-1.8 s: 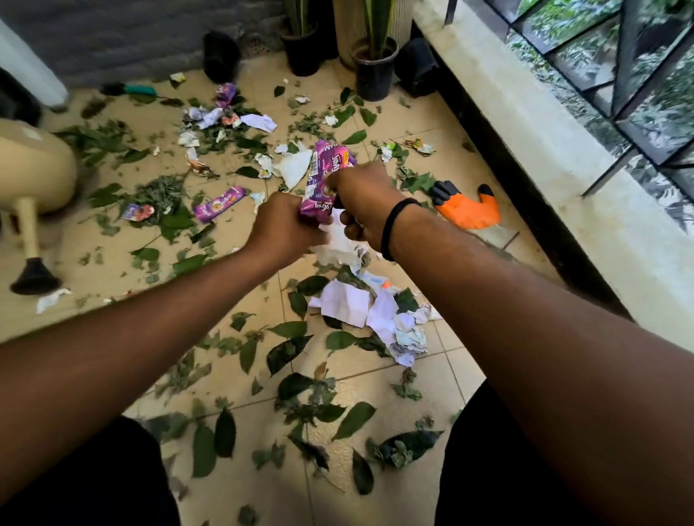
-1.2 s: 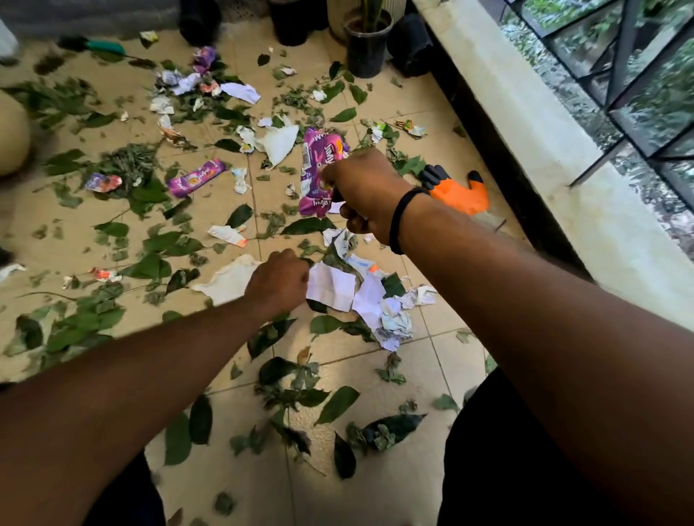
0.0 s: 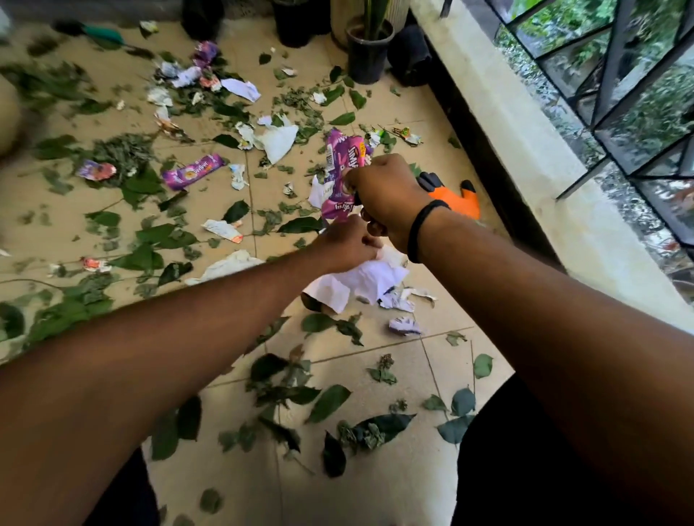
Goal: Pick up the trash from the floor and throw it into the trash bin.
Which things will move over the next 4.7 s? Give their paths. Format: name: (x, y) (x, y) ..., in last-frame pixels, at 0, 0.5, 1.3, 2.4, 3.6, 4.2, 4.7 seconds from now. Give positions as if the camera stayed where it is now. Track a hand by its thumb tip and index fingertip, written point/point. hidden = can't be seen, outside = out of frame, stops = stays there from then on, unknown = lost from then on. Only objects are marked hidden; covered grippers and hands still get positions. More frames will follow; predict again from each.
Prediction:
purple snack wrapper: (343, 171) (314, 157) hidden hidden hidden hidden hidden
torn white paper: (372, 278) (272, 234) hidden hidden hidden hidden hidden
left hand: (377, 248)/(372, 249) (263, 201)/(266, 209) unknown
right hand: (355, 183)/(370, 177) (323, 170)/(330, 169) unknown

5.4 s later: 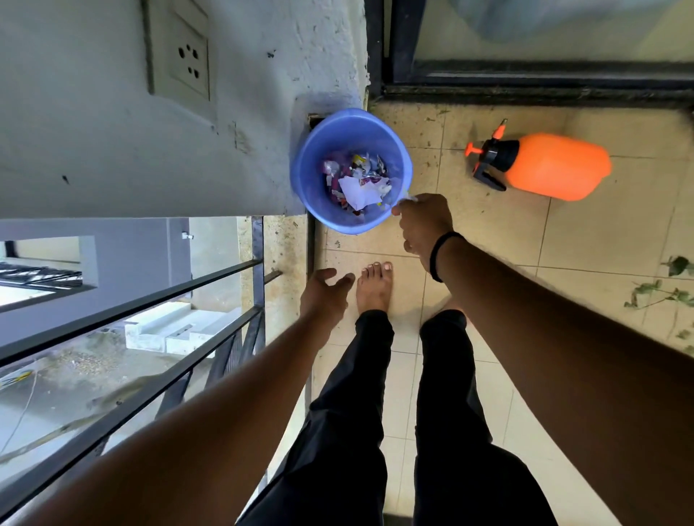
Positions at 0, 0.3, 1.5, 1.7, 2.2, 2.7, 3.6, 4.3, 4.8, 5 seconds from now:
purple snack wrapper: (372, 199) (353, 184) hidden hidden hidden hidden hidden hidden hidden hidden
left hand: (352, 273)/(339, 272) (341, 270)/(330, 271) outside/(691, 430) outside outside outside outside outside outside outside
right hand: (396, 211)/(397, 214) (385, 188)/(381, 198) outside outside outside outside outside outside outside unknown

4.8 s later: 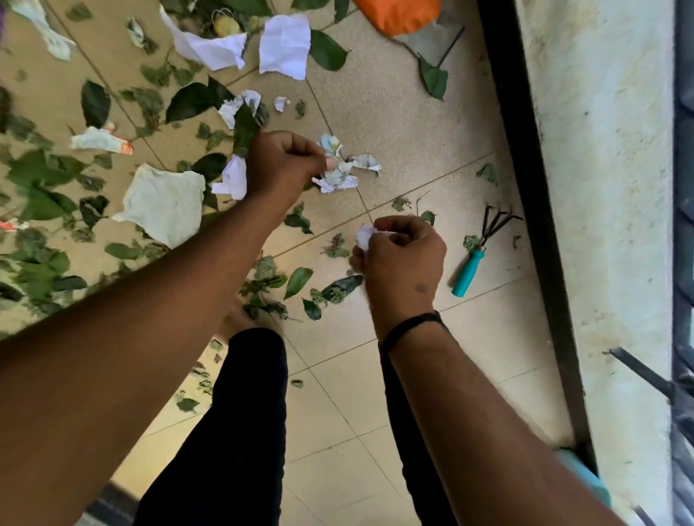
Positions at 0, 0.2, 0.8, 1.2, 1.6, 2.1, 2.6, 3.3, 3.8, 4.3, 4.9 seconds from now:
crumpled lavender paper scrap: (367, 236) (370, 238) (379, 242) (384, 244) (384, 233) (404, 229) (424, 225) (404, 218) (384, 222) (376, 221) (364, 213)
crumpled printed paper scrap: (331, 149) (343, 229) (388, 237) (381, 236) (378, 223) (400, 220) (422, 218) (403, 211) (384, 215) (377, 215) (362, 206)
orange and white scrap: (296, 159) (296, 159) (296, 159) (302, 158) (297, 144) hidden hidden (373, 229) (359, 234) (353, 235) (338, 229)
crumpled white paper scraps: (335, 181) (335, 181) (335, 181) (335, 181) (335, 181) (335, 181) (340, 179) (322, 205) (294, 214) (283, 180) (300, 169)
twisted white paper strip: (364, 163) (364, 163) (364, 163) (364, 163) (364, 163) (364, 163) (364, 163) (331, 208) (313, 218) (299, 225) (299, 225)
left hand: (334, 166)/(323, 161) (338, 234)/(327, 214) (369, 238)/(368, 236) (290, 188)/(292, 176) (285, 169)/(284, 158) (380, 247)/(381, 234) (335, 208)/(337, 202) (321, 222)/(311, 217) (292, 206)/(297, 214) (282, 163)/(286, 188) (279, 102)/(276, 100)

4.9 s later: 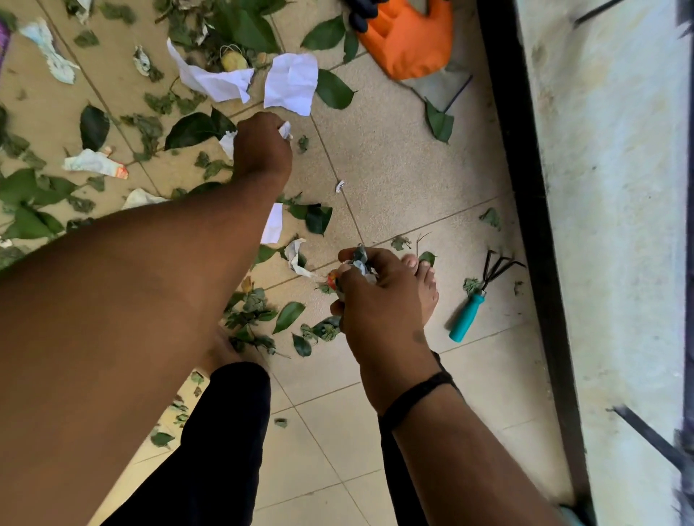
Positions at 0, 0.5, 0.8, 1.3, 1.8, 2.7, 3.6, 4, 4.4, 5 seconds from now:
crumpled lavender paper scrap: (361, 268) (357, 264) (371, 252) (355, 281) hidden hidden hidden hidden hidden outside
crumpled printed paper scrap: (360, 259) (357, 256) (371, 243) (361, 271) (186, 368) hidden hidden hidden hidden outside
orange and white scrap: (333, 279) (331, 278) (343, 266) (337, 293) (160, 398) hidden hidden hidden hidden outside
crumpled white paper scraps: (299, 203) (314, 194) (337, 176) (318, 192) outside hidden hidden hidden hidden outside
left hand: (283, 136)/(281, 134) (319, 200)/(316, 201) (339, 179)/(333, 180) (309, 201)/(306, 189) outside unknown
right hand: (350, 261)/(339, 249) (341, 264)/(329, 251) (361, 256)/(348, 245) (331, 279)/(326, 273) (110, 426)/(78, 407) unknown

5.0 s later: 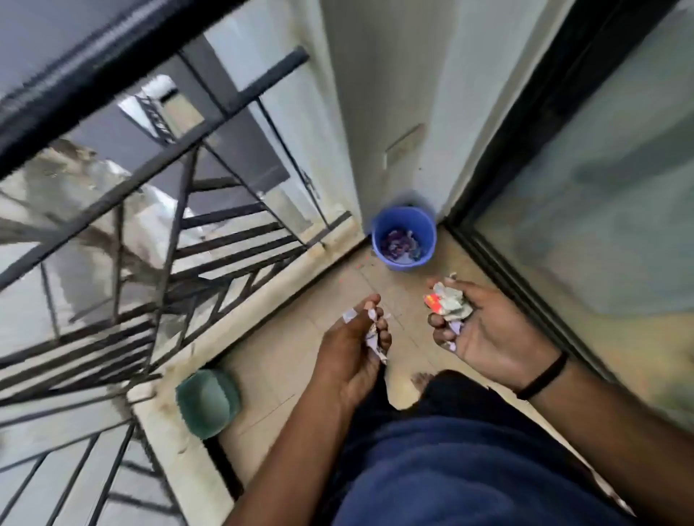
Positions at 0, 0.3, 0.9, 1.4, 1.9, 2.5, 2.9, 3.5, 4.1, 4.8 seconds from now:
crumpled lavender paper scrap: (455, 325) (446, 281) (432, 263) hidden hidden hidden hidden hidden hidden hidden
crumpled printed paper scrap: (451, 302) (452, 267) (435, 253) (402, 223) hidden hidden hidden hidden hidden hidden
orange and white scrap: (433, 303) (440, 262) (427, 253) (401, 218) hidden hidden hidden hidden hidden hidden
crumpled white paper scraps: (373, 336) (390, 266) (392, 247) (393, 236) hidden hidden hidden hidden hidden hidden
left hand: (378, 310)/(382, 298) (393, 261)/(398, 253) (384, 247)/(384, 256) (349, 302)/(356, 309) (388, 278)/(391, 287) (417, 348)/(416, 354) outside outside outside outside
right hand: (443, 281)/(432, 284) (449, 251)/(443, 252) (431, 250)/(430, 248) (439, 215)/(414, 222) (442, 297)/(428, 303) (450, 378)/(440, 374) outside outside outside outside

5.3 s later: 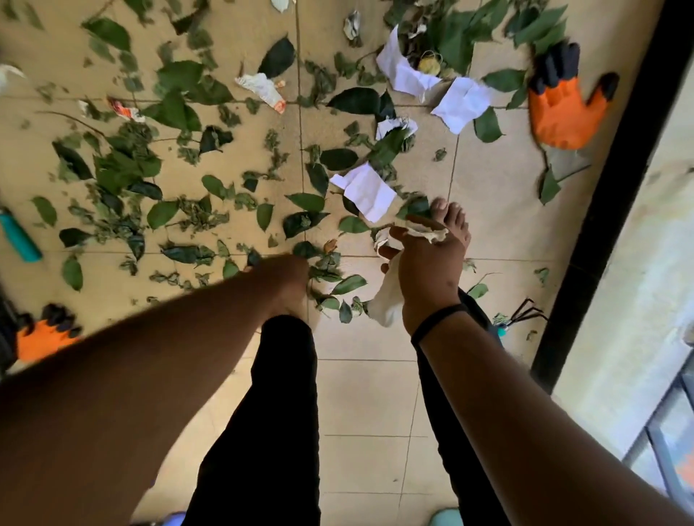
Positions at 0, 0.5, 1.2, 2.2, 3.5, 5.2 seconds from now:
large off-white tissue: (345, 233) (360, 254) (394, 342) hidden outside hidden
white paper sheet: (365, 191) (356, 206) (90, 307) hidden outside hidden

